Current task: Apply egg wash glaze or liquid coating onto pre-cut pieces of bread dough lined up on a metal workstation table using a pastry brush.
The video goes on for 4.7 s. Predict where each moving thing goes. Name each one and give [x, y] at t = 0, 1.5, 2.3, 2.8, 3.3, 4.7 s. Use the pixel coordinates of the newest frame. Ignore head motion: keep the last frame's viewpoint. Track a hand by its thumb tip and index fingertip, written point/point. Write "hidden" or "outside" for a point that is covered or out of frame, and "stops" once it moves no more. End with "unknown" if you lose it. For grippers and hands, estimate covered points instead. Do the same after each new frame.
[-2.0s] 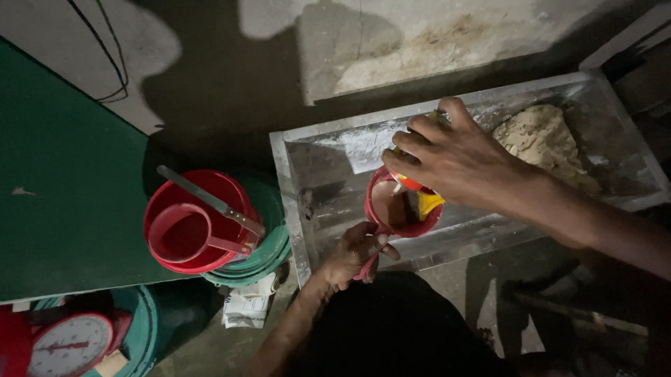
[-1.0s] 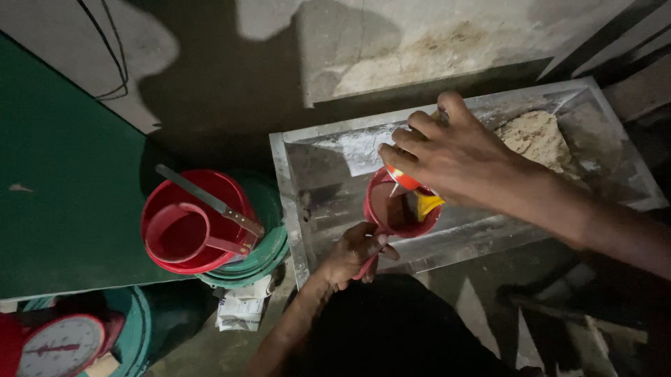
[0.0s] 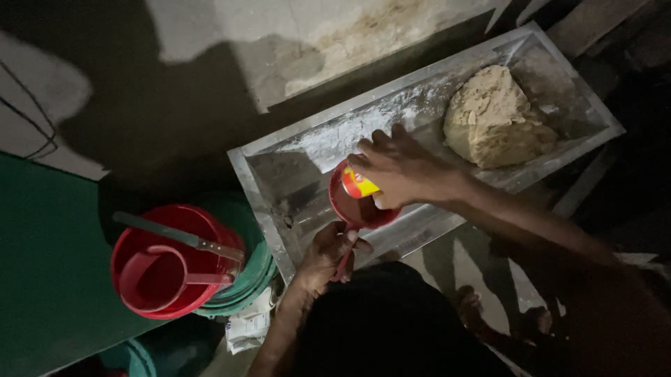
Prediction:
red plastic dipper cup: [364, 199] [351, 186] [333, 164] [307, 169] [308, 200] outside
yellow-handled pastry brush: hidden hidden hidden [324, 154] [327, 187] outside
red and yellow milk can: [367, 178] [355, 156] [346, 135] hidden hidden hidden
left hand: [352, 230]/[360, 230] [340, 214]/[348, 213] [323, 195]/[337, 195] [297, 206]/[312, 208] [286, 238]/[299, 236] outside
right hand: [389, 196]/[355, 157] [363, 187]/[349, 143] [351, 166]/[340, 112] outside outside outside

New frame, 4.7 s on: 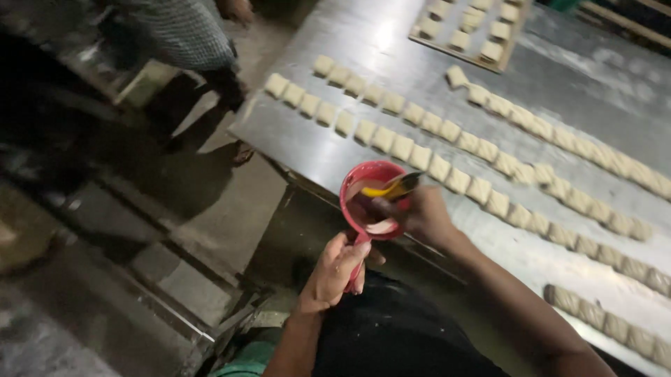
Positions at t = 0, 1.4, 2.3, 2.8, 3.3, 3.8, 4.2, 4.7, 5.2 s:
red plastic dipper cup: [375, 201] [577, 206] [583, 215] [566, 188] [567, 179] [571, 188] [533, 162] [490, 154] [467, 166]
yellow-handled pastry brush: [382, 193] [612, 198] [628, 210] [610, 184] [610, 171] [636, 206] [588, 232] [552, 183] outside
left hand: [363, 244]/[367, 245] [557, 242]/[552, 242] [565, 240]/[557, 241] [547, 217]/[539, 217] [548, 205]/[542, 207] [548, 212]/[540, 216] [513, 189]/[511, 192] [474, 188]/[475, 187] [455, 201]/[455, 201]
right hand: [379, 208]/[387, 198] [604, 209]/[627, 197] [612, 218]/[636, 210] [597, 192]/[623, 179] [597, 179]/[619, 167] [626, 202]/[642, 202] [597, 232]/[598, 232] [555, 181]/[549, 182] outside

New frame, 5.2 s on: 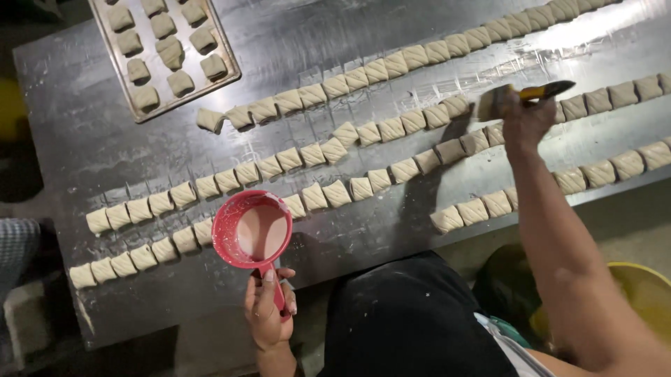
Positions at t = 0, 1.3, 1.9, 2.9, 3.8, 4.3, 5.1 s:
red plastic dipper cup: [253, 230] [256, 258] [282, 218] [233, 202] [273, 203] [315, 228] [350, 200]
yellow-handled pastry brush: [519, 97] [302, 91] [286, 191] [252, 94] [431, 54] [297, 96] [389, 66]
left hand: [267, 274]/[273, 266] [278, 300]/[286, 295] [303, 259]/[305, 246] [259, 241]/[268, 237] [290, 247]/[293, 240] [333, 272]/[332, 265] [364, 250]/[364, 240]
right hand: [502, 93]/[510, 92] [296, 84]/[303, 82] [282, 204]/[285, 185] [247, 87]/[256, 89] [417, 55]/[425, 59] [304, 99]/[312, 92] [394, 72]/[400, 65]

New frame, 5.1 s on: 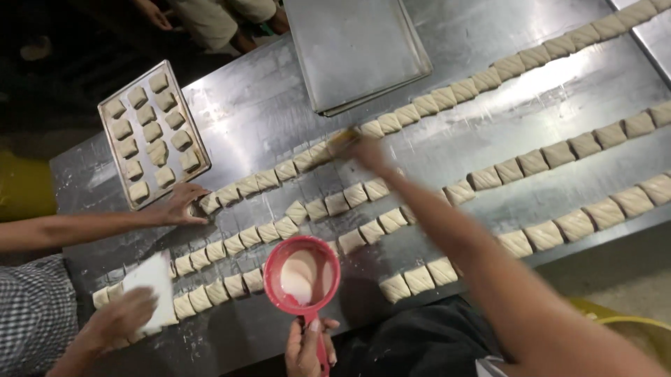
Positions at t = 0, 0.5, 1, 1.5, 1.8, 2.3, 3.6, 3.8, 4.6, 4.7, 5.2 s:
red plastic dipper cup: [301, 276] [378, 254] [504, 241] [608, 189] [589, 154] [460, 133] [461, 165] [471, 167] outside outside outside
yellow-handled pastry brush: [344, 140] [652, 172] [541, 242] outside [645, 128] [519, 77] [482, 61] outside outside outside outside
left hand: [312, 328]/[315, 314] [370, 301]/[376, 291] [490, 291]/[487, 284] [608, 239]/[598, 232] [598, 204]/[589, 201] [481, 175]/[474, 166] [497, 201]/[490, 199] [505, 203]/[498, 201] outside outside outside
right hand: [349, 145]/[356, 137] [644, 170]/[669, 166] [527, 247]/[551, 241] [659, 184]/outside [639, 136]/[647, 123] [518, 73]/[514, 76] [480, 63]/[482, 62] outside outside outside outside

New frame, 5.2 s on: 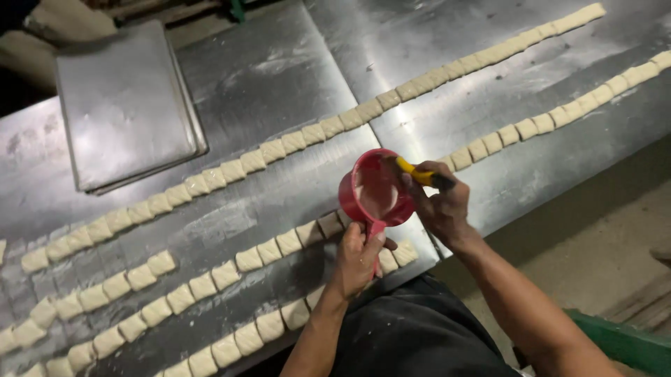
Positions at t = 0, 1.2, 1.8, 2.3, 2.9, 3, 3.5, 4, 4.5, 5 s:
red plastic dipper cup: [377, 191] [385, 158] [384, 151] [414, 148] [451, 115] [456, 118] [465, 215] [472, 174] [473, 168] [466, 190]
yellow-handled pastry brush: [413, 173] [582, 12] [444, 51] outside outside outside [395, 78] [487, 147] [503, 137] [485, 167]
left hand: [381, 234]/[380, 230] [413, 185]/[409, 184] [414, 183]/[411, 186] [442, 176]/[441, 177] [481, 143]/[477, 146] [487, 145]/[482, 149] [509, 229]/[505, 230] [503, 201]/[496, 201] [500, 201]/[487, 196] [492, 224]/[479, 221]
right hand: [406, 178]/[417, 168] [566, 11]/[575, 11] [442, 53]/[445, 53] outside/[595, 4] outside outside [399, 82]/[395, 75] [491, 153]/[484, 141] [503, 147]/[505, 130] [484, 179]/[481, 164]

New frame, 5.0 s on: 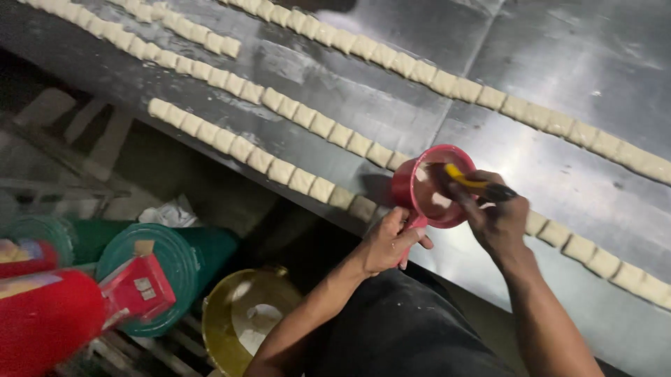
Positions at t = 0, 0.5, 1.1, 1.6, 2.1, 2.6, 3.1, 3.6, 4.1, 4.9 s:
red plastic dipper cup: [435, 188] [325, 139] [187, 107] [185, 116] [159, 117] [173, 120] [261, 136] [374, 172] [492, 233] [621, 267]
yellow-handled pastry brush: [465, 181] [363, 134] [298, 99] [477, 200] [279, 102] [382, 142] [481, 195] outside [555, 272] outside
left hand: [420, 228]/[419, 224] [311, 178]/[322, 173] [185, 146]/[190, 146] [180, 149]/[188, 149] [156, 154]/[166, 154] [172, 157]/[180, 156] [252, 175]/[260, 173] [349, 214]/[356, 208] [450, 258]/[451, 254] [580, 302]/[572, 291]
right hand: [454, 189]/[466, 175] [353, 136]/[367, 132] [299, 94]/[305, 99] [474, 190]/[487, 196] [277, 119]/[274, 103] [378, 143]/[387, 142] [482, 211]/[498, 201] outside [547, 267]/[570, 273] outside

